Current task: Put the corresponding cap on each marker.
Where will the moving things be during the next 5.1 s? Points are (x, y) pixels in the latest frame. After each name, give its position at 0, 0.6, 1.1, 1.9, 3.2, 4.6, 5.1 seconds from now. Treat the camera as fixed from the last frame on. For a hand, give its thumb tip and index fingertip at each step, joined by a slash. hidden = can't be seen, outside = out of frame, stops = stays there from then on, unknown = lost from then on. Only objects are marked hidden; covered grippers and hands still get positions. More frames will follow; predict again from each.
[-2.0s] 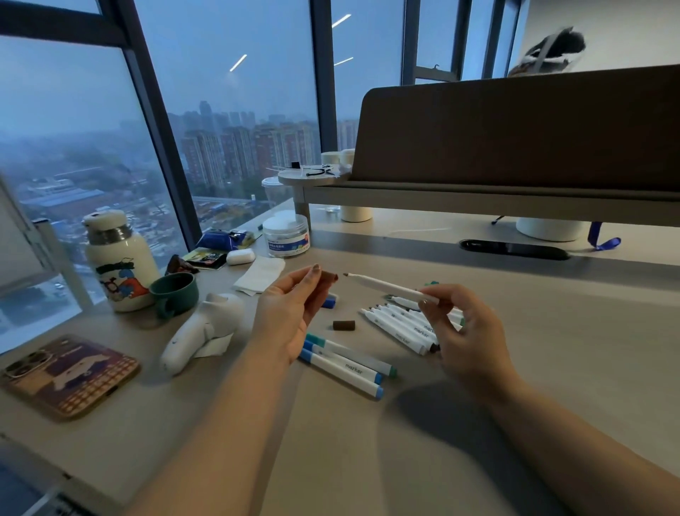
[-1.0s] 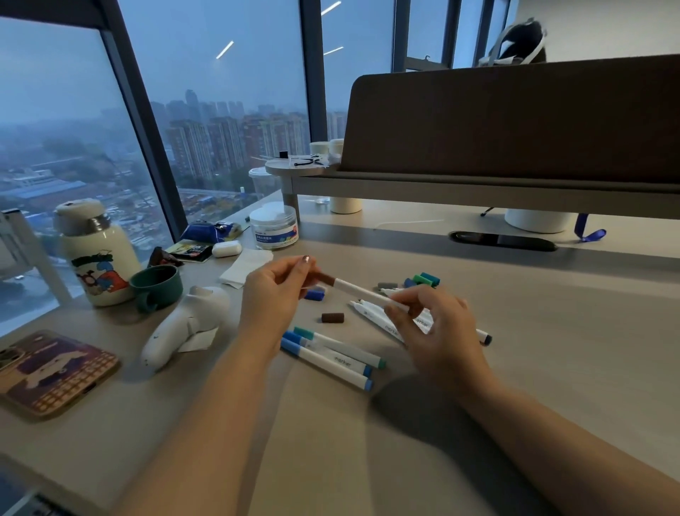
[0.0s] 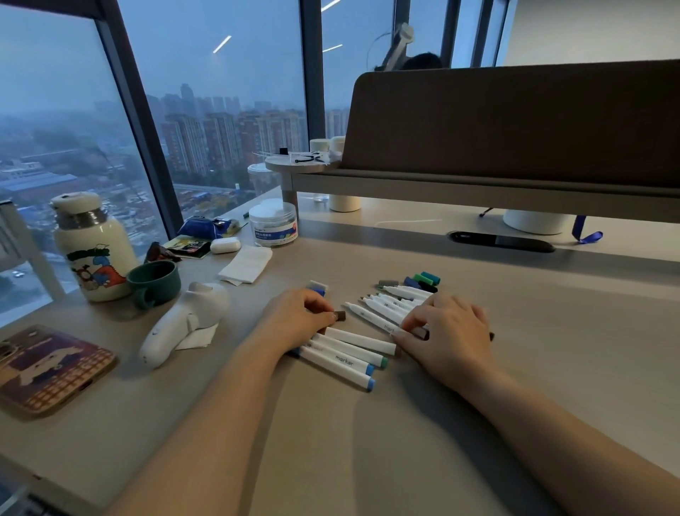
white marker with cream tip: (377, 320) (399, 276) (400, 273) (413, 258) (385, 284) (371, 333) (371, 333)
cream marker cap: (320, 285) (320, 285) (322, 285) (326, 284) (332, 269) (327, 328) (327, 328)
dark brown marker cap: (337, 316) (311, 266) (325, 266) (334, 319) stops
left hand: (336, 313)/(336, 310) (308, 268)/(309, 260) (320, 272)/(323, 257) (334, 287)/(335, 281) (324, 254)/(322, 262) (308, 287)/(317, 275) (328, 294)/(328, 289)
right hand: (391, 323)/(397, 323) (419, 292)/(419, 296) (421, 288)/(422, 288) (430, 281)/(433, 281) (408, 296)/(407, 288) (436, 287)/(433, 287) (404, 324)/(410, 314)

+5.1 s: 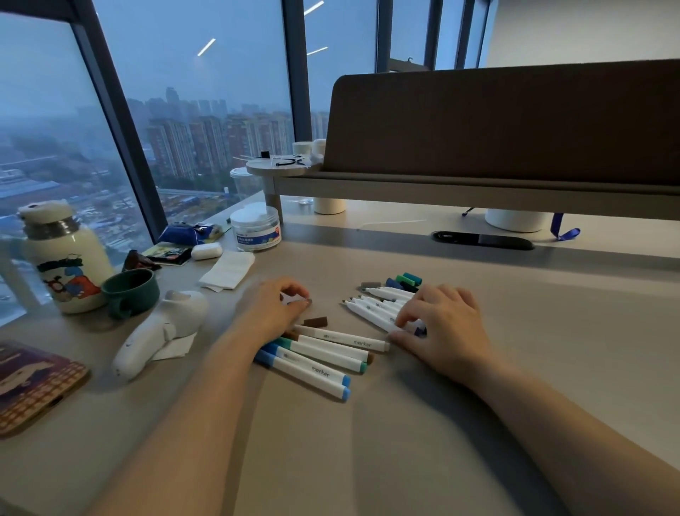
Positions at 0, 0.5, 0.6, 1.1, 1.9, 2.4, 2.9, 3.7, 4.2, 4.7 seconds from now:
white marker with dark brown tip: (372, 317) (376, 288) (377, 284) (384, 288) (377, 301) (375, 302) (369, 294) (365, 335) stops
dark brown marker cap: (316, 322) (317, 325) (317, 325) (316, 323) (321, 311) (335, 301) (330, 289) (318, 326) stops
white marker with blue tip: (387, 317) (387, 317) (387, 317) (387, 317) (387, 317) (387, 317) (387, 317) (387, 317) (380, 314) (391, 274)
blue marker cap: (296, 299) (298, 301) (298, 301) (299, 303) (299, 303) hidden hidden (307, 290) (340, 290) (329, 273)
left hand: (309, 298)/(310, 293) (319, 312)/(318, 318) (319, 309)/(319, 315) (316, 319)/(320, 320) (319, 310)/(323, 308) (330, 297)/(338, 296) (321, 278)/(329, 275) (307, 290)/(308, 285) (338, 291)/(334, 286) (316, 274)/(317, 265)
right hand: (384, 326)/(391, 316) (406, 300)/(410, 296) (408, 296)/(411, 293) (409, 297)/(410, 292) (411, 298)/(403, 295) (403, 301)/(397, 295) (398, 297)/(395, 295) (445, 280)/(443, 285) (399, 321)/(406, 315) (425, 286)/(425, 283)

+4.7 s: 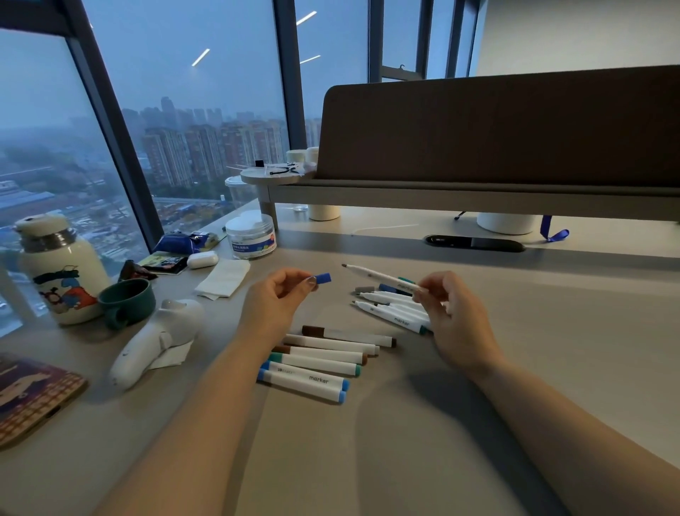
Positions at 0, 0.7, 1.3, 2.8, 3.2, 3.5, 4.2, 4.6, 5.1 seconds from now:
white marker with blue tip: (382, 279) (379, 293) (363, 331) (370, 335) stops
blue marker cap: (322, 279) (336, 289) (324, 323) hidden hidden hidden (324, 326) stops
white marker with teal tip: (390, 317) (390, 317) (390, 317) (449, 262) (461, 269) (462, 265) (457, 267) (454, 268) (461, 267)
left hand: (310, 280)/(311, 272) (322, 287)/(328, 278) (306, 286)/(306, 279) (393, 266)/(395, 261) (409, 282)/(414, 279) (387, 282)/(400, 276) (384, 286)/(392, 287) (373, 286)/(385, 284) (381, 292)/(389, 285)
right hand: (417, 290)/(416, 287) (407, 293)/(404, 290) (385, 315)/(385, 314) (463, 279)/(460, 277) (463, 277)/(463, 275) (469, 276)/(470, 274) (463, 274)/(467, 270) (467, 274)/(469, 270) (480, 269)/(482, 266)

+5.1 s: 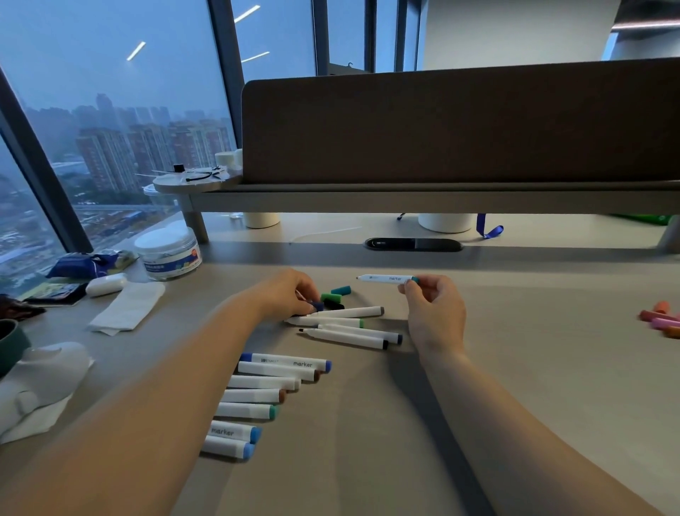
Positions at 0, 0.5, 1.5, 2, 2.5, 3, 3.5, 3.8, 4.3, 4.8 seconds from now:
white marker with teal tip: (387, 279) (391, 275) (348, 285) (302, 296) (290, 339) (291, 352) stops
teal marker cap: (341, 290) (347, 292) (288, 299) (256, 292) (242, 340) (247, 346) stops
white marker with black tip: (365, 333) (365, 333) (365, 333) (365, 333) (360, 332) (355, 331) (344, 313) (376, 272) (386, 266) (378, 260)
black marker cap: (334, 305) (334, 305) (334, 305) (334, 305) (334, 305) (334, 305) (334, 305) (334, 305) (336, 305) (315, 282)
left hand: (313, 307)/(321, 299) (348, 292)/(344, 290) (277, 305)/(284, 291) (238, 289)/(253, 279) (225, 304)/(236, 309) (241, 311)/(240, 314) (257, 311)/(257, 307) (312, 289)/(318, 290) (330, 297)/(336, 294) (310, 290)/(313, 285)
right hand: (410, 277)/(412, 274) (421, 274)/(422, 271) (386, 283)/(381, 273) (335, 305)/(334, 304) (318, 334)/(319, 331) (375, 318)/(377, 322) (369, 321)/(373, 320) (399, 287)/(398, 289) (407, 280)/(405, 284) (403, 275)/(402, 276)

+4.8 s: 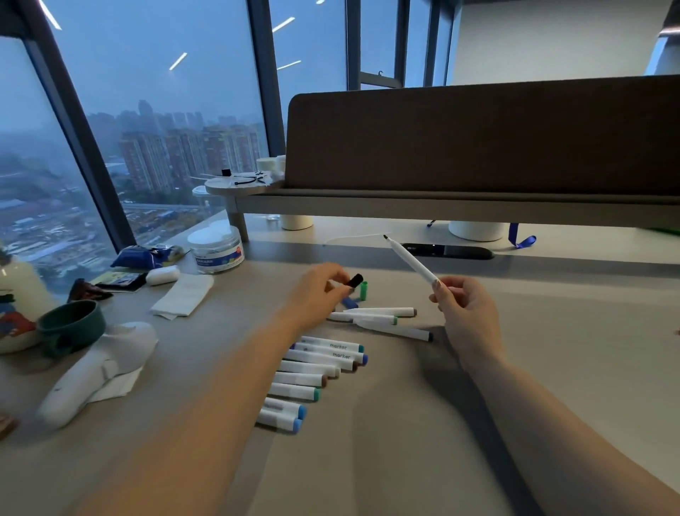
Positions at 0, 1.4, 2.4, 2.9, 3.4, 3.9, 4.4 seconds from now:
white marker with black tip: (414, 263) (335, 308) (343, 338) stops
black marker cap: (354, 281) (301, 298) (299, 331) stops
white marker with navy tip: (394, 330) (394, 330) (384, 332) (397, 299) (405, 283) (422, 281) (360, 290)
navy marker cap: (350, 303) (350, 303) (350, 303) (350, 303) (350, 302) (352, 287) (302, 291)
left hand: (350, 287)/(352, 284) (288, 289)/(294, 279) (291, 306)/(295, 297) (291, 303)/(291, 291) (343, 291)/(351, 289) (351, 288)/(354, 282) (289, 291)/(291, 286)
right hand: (438, 278)/(437, 278) (365, 311)/(364, 312) (402, 337)/(408, 330) (402, 302)/(406, 295) (414, 295)/(418, 290) (431, 286)/(435, 285) (381, 299)/(381, 293)

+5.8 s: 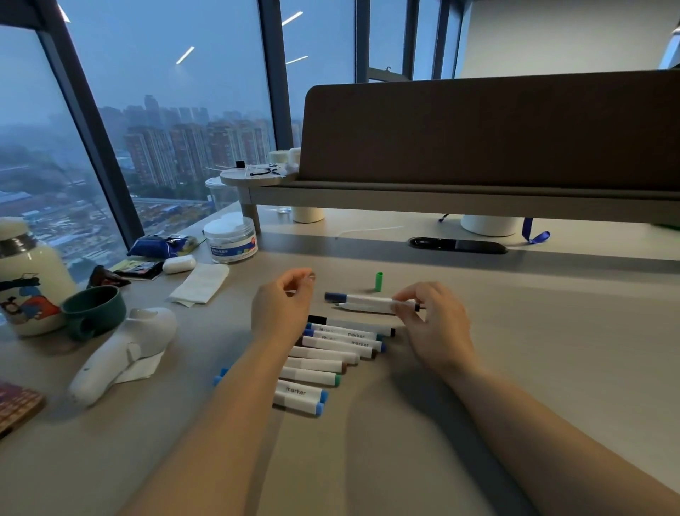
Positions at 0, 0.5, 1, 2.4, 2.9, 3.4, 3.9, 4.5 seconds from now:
white marker with navy tip: (380, 304) (374, 321) stops
navy marker cap: (336, 298) (331, 315) stops
white marker with green tip: (367, 310) (367, 310) (375, 309) (387, 276) (382, 287) (375, 288) (376, 313) (376, 313)
green marker cap: (378, 282) (378, 282) (378, 282) (334, 281) (338, 286) (332, 279) (335, 306) (335, 306)
left hand: (308, 272)/(305, 266) (299, 276)/(296, 271) (323, 283)/(321, 277) (332, 285)/(331, 276) (335, 287)/(337, 272) (320, 277)/(323, 259) (308, 291)/(309, 277) (340, 292)/(341, 293)
right hand: (394, 301)/(393, 298) (436, 285)/(429, 284) (407, 307)/(405, 300) (426, 282)/(419, 274) (415, 288)/(411, 277) (404, 295)/(405, 295) (418, 293)/(415, 292) (428, 298)/(426, 296)

